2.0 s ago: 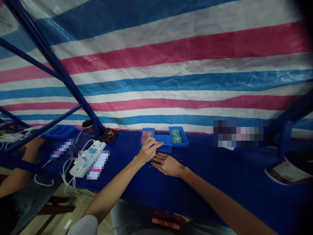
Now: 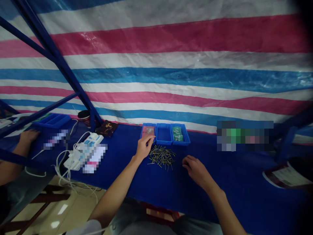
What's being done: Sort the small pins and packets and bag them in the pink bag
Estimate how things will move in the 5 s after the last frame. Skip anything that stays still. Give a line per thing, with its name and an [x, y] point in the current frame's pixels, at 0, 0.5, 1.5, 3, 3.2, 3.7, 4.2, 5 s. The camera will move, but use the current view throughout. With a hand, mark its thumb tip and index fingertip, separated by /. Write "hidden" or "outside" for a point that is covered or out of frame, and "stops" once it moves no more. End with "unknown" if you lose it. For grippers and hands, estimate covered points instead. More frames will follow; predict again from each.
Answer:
left hand: [153, 140]/[155, 138] [161, 149]/[161, 149] [162, 150]/[163, 152] [161, 149]/[159, 155] [162, 150]/[161, 152] stops
right hand: [185, 162]/[183, 165] [169, 147]/[165, 146] [166, 151]/[161, 149] [165, 151]/[163, 154] [166, 150]/[163, 152] [166, 150]/[161, 149] [166, 151]/[163, 152] [165, 151]/[166, 157]

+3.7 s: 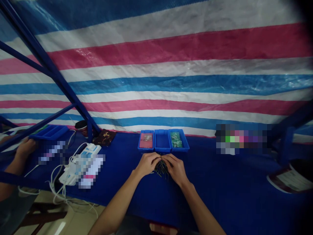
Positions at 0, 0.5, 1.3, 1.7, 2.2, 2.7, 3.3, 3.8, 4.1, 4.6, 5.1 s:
right hand: [165, 159]/[160, 157] [164, 159]/[161, 160] [164, 159]/[165, 165] [165, 159]/[161, 159] [164, 159]/[162, 160] [165, 158]/[162, 160] [165, 158]/[162, 158] [164, 158]/[163, 162] [165, 159]/[161, 159] [165, 158]/[163, 162] [165, 157]/[167, 165]

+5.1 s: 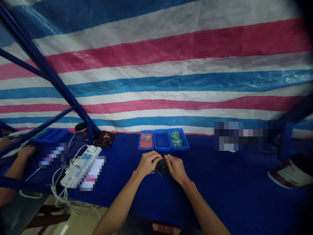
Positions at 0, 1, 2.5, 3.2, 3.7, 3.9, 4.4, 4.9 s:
left hand: [161, 158]/[163, 159] [144, 144]/[142, 142] [145, 146]/[144, 142] [161, 158]/[164, 158] stops
right hand: [166, 157]/[168, 165] [171, 146]/[170, 146] [177, 158]/[177, 160] [165, 157]/[163, 159] stops

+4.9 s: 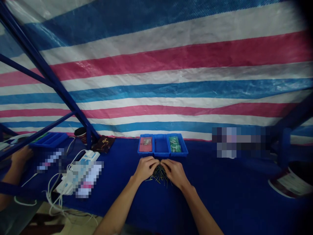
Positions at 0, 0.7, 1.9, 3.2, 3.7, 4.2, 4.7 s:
right hand: [163, 163]/[159, 163] [162, 163]/[159, 162] [162, 163]/[158, 161] [162, 163]/[158, 163] [162, 162]/[163, 169] [162, 163]/[160, 166] [162, 161]/[163, 167]

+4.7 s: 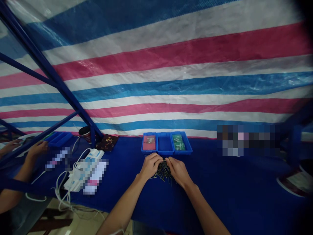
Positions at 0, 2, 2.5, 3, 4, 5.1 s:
left hand: [161, 159]/[164, 162] [155, 165]/[156, 164] [162, 179]/[164, 179] [164, 179]/[165, 180] [162, 157]/[163, 156] [161, 158]/[164, 159]

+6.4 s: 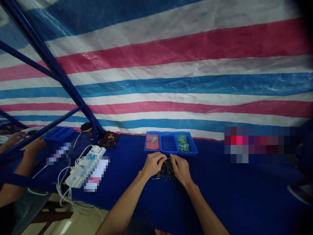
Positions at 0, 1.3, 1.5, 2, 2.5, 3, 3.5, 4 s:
right hand: [171, 156]/[172, 165] [171, 156]/[171, 163] [170, 157]/[167, 160] [169, 158]/[165, 158] [169, 158]/[166, 160] [170, 157]/[170, 165] [169, 159]/[166, 158] [168, 159]/[168, 164]

